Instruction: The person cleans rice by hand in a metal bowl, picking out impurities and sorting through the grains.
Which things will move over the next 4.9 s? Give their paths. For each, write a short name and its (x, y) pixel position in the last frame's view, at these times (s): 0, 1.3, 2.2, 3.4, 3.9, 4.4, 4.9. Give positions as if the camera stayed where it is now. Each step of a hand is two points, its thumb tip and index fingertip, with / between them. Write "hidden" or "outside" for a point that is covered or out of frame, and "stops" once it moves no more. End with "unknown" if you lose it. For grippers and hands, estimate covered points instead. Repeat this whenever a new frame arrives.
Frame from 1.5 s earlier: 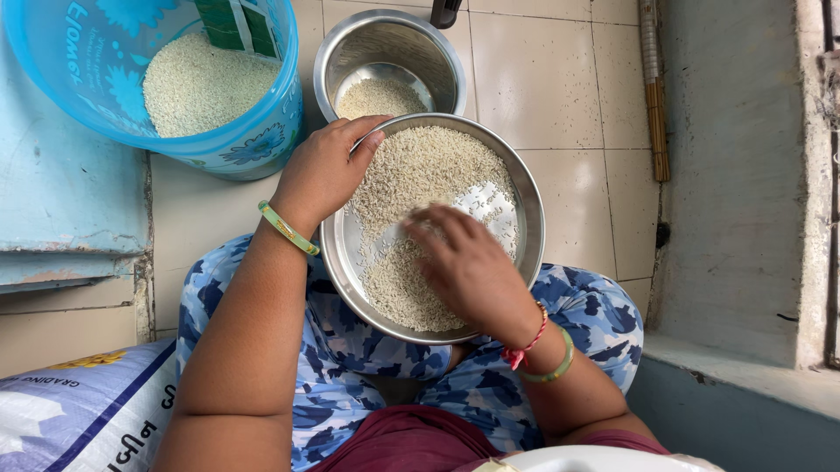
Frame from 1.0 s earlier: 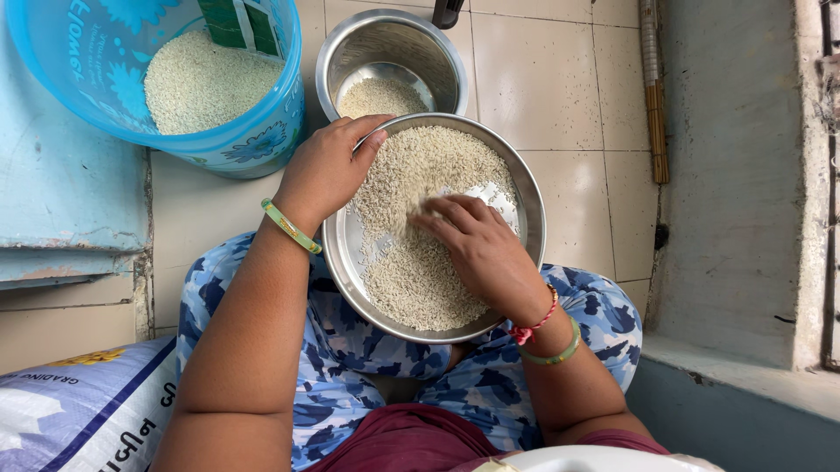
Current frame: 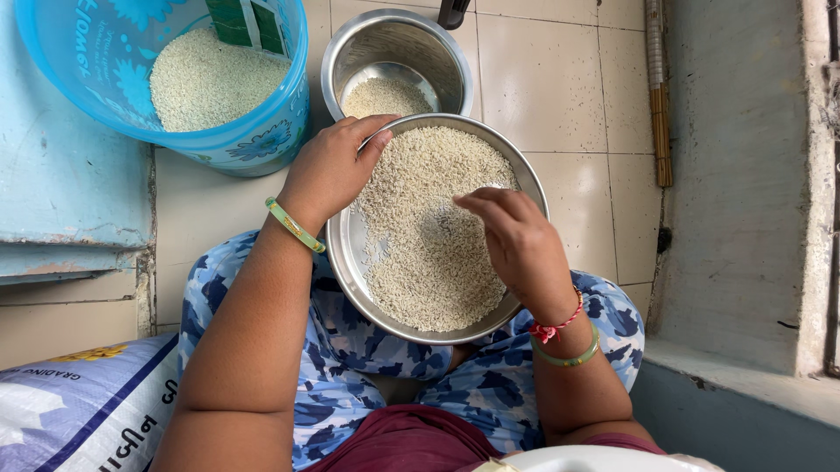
right hand: (485, 219)/(460, 200) (453, 247)/(417, 227) (443, 263)/(432, 253) (504, 211)/(491, 193) (464, 254)/(433, 231) (463, 232)/(446, 193) (442, 245)/(423, 202)

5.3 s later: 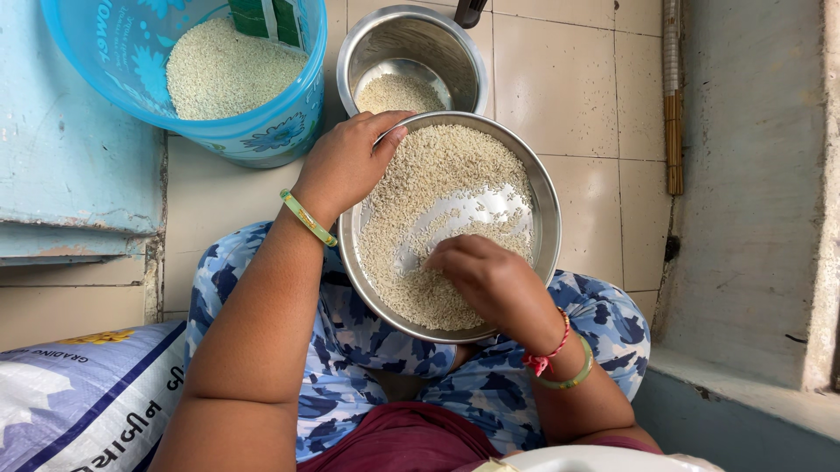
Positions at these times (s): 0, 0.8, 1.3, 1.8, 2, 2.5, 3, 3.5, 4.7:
right hand: (447, 275)/(429, 265) (489, 233)/(466, 212) (450, 266)/(400, 246) (498, 234)/(455, 212) (505, 225)/(477, 207) (481, 216)/(487, 207) (480, 215)/(486, 209) (484, 218)/(494, 209) (500, 200)/(496, 187)

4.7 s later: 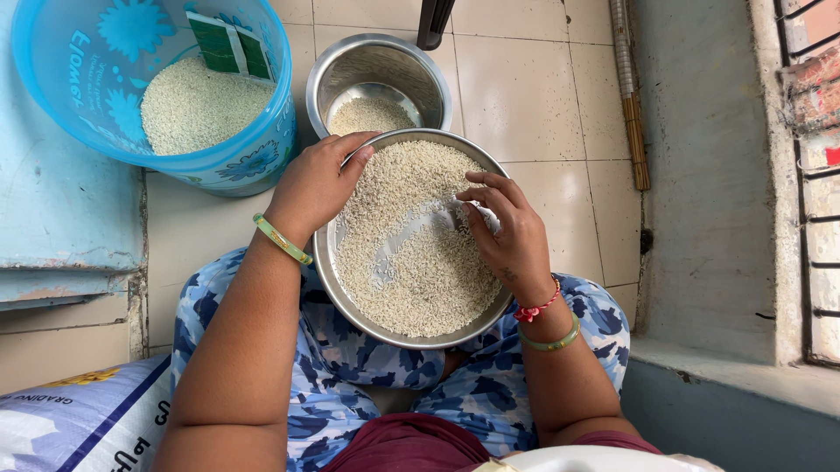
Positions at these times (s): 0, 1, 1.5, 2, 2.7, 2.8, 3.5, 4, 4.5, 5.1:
right hand: (469, 208)/(463, 195) (486, 214)/(459, 199) (484, 221)/(444, 208) (514, 192)/(494, 177) (498, 206)/(480, 183) (491, 202)/(478, 183) (429, 230)/(432, 221) (425, 231)/(432, 223) (467, 249)/(468, 237) (487, 203)/(484, 192)

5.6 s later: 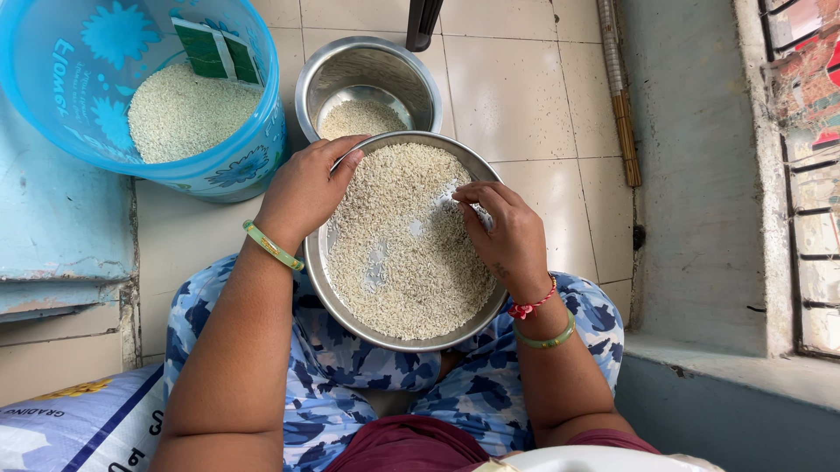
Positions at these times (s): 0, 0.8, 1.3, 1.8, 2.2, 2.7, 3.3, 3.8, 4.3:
right hand: (461, 206)/(459, 197) (491, 199)/(473, 182) (484, 205)/(467, 192) (487, 215)/(465, 189) (462, 236)/(432, 220) (472, 258)/(442, 265) (433, 292)/(383, 283) (479, 230)/(449, 223) (473, 209)/(459, 165)

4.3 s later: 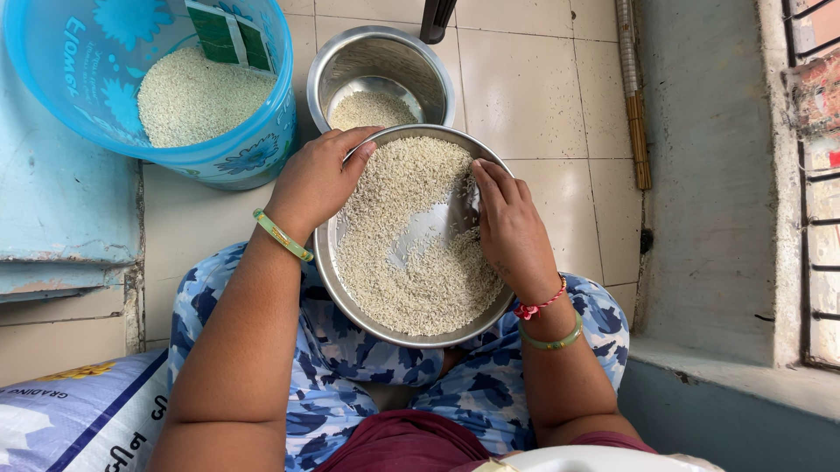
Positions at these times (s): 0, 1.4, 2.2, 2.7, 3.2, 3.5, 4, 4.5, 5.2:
right hand: (487, 207)/(475, 163) (491, 205)/(472, 165) (472, 229)/(440, 211) (418, 258)/(397, 234) (482, 211)/(473, 200) (486, 209)/(479, 201) (490, 203)/(472, 185) (482, 214)/(459, 182) (485, 211)/(464, 195)

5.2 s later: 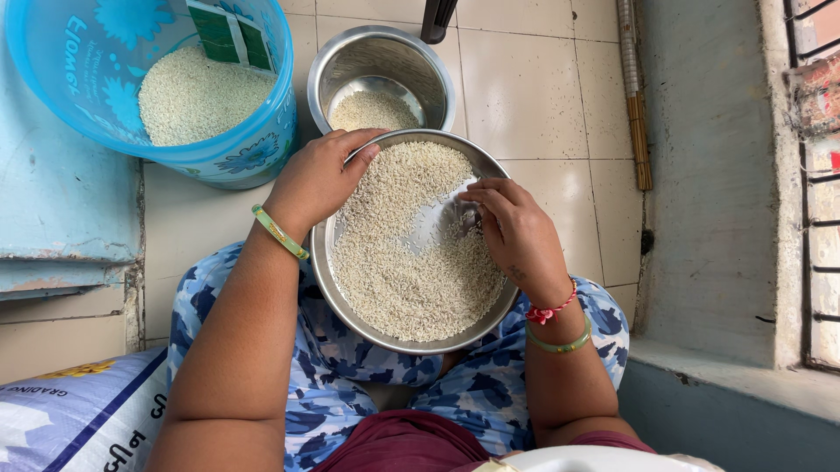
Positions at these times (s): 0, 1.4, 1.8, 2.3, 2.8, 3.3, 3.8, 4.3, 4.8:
right hand: (485, 210)/(464, 195) (486, 213)/(454, 196) (501, 200)/(478, 185) (505, 199)/(487, 168) (499, 204)/(481, 167) (473, 292)/(428, 292) (505, 238)/(488, 216) (459, 284)/(429, 270) (454, 218)/(461, 163)

